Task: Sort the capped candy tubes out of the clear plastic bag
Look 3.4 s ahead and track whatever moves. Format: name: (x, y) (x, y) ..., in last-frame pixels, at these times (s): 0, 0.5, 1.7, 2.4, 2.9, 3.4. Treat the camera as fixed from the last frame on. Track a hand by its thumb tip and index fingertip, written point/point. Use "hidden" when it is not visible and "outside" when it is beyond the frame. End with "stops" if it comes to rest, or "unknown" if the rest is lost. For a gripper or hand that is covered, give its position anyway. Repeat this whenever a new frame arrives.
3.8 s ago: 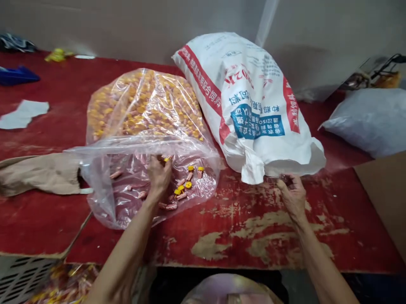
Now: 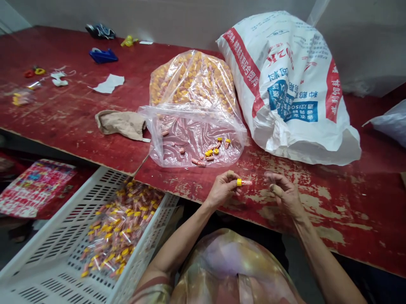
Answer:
clear plastic tube: (271, 182) (256, 186) hidden hidden hidden hidden
yellow cap with pink candy: hidden hidden hidden hidden (211, 145) (250, 181)
clear plastic tube: hidden hidden hidden hidden (293, 164) (259, 184)
left hand: (243, 181)/(239, 180) (242, 184)/(241, 184) (117, 206)/(123, 202) unknown
right hand: (269, 185)/(268, 178) (251, 190)/(256, 184) unknown

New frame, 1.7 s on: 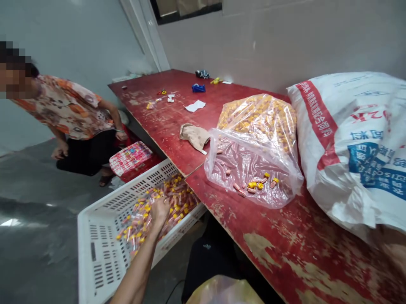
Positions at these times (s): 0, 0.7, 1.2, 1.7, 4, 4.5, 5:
yellow cap with pink candy: hidden hidden (260, 179) (301, 242) hidden hidden hidden
clear plastic tube: hidden hidden (378, 254) (315, 254) hidden hidden hidden
yellow cap with pink candy: hidden hidden hidden hidden hidden (255, 159) (246, 172)

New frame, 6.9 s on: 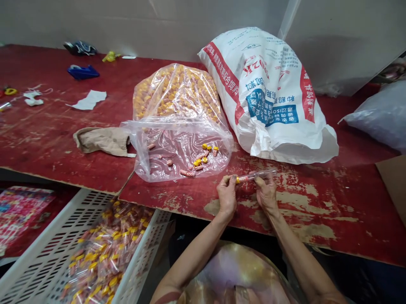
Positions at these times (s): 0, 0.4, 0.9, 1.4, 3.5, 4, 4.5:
yellow cap with pink candy: (239, 180) (236, 182) (237, 182) (224, 179) hidden hidden hidden
clear plastic tube: (252, 177) (250, 179) (249, 180) (235, 179) hidden hidden hidden
left hand: (236, 176)/(235, 179) (243, 181)/(237, 180) (237, 180)/(234, 180) (230, 181)/(222, 174) (143, 173)/(148, 168) unknown
right hand: (255, 178)/(258, 174) (263, 174)/(259, 174) (284, 163)/(276, 168) unknown

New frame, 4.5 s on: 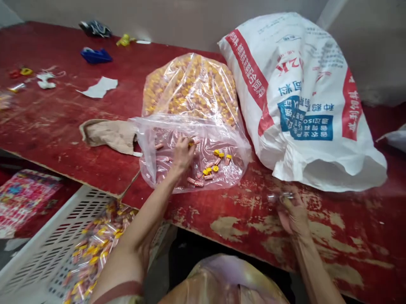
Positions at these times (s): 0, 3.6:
left hand: (199, 144)/(197, 144) (206, 163)/(201, 159)
right hand: (282, 197)/(286, 190) (300, 169)/(295, 171)

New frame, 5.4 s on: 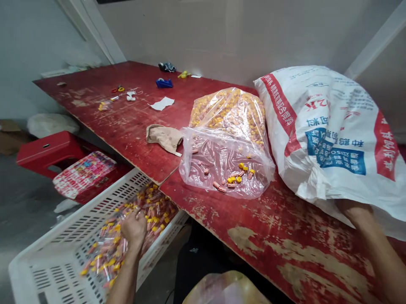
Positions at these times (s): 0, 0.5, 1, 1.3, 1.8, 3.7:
yellow cap with pink candy: hidden hidden (238, 158) (242, 176) (282, 221) hidden
clear plastic tube: hidden hidden hidden (343, 225) (295, 230) hidden
left hand: (144, 208)/(146, 208) (250, 159)/(251, 159) (242, 160)/(241, 159) (245, 178)/(244, 174) (281, 222)/(278, 216) unknown

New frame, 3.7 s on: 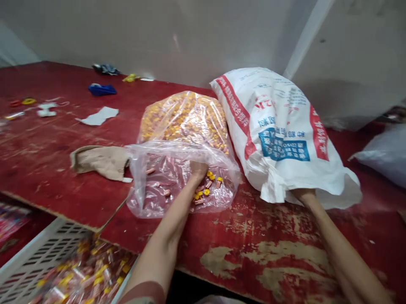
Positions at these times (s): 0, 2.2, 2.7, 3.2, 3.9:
clear plastic tube: hidden hidden hidden (313, 209) (248, 241)

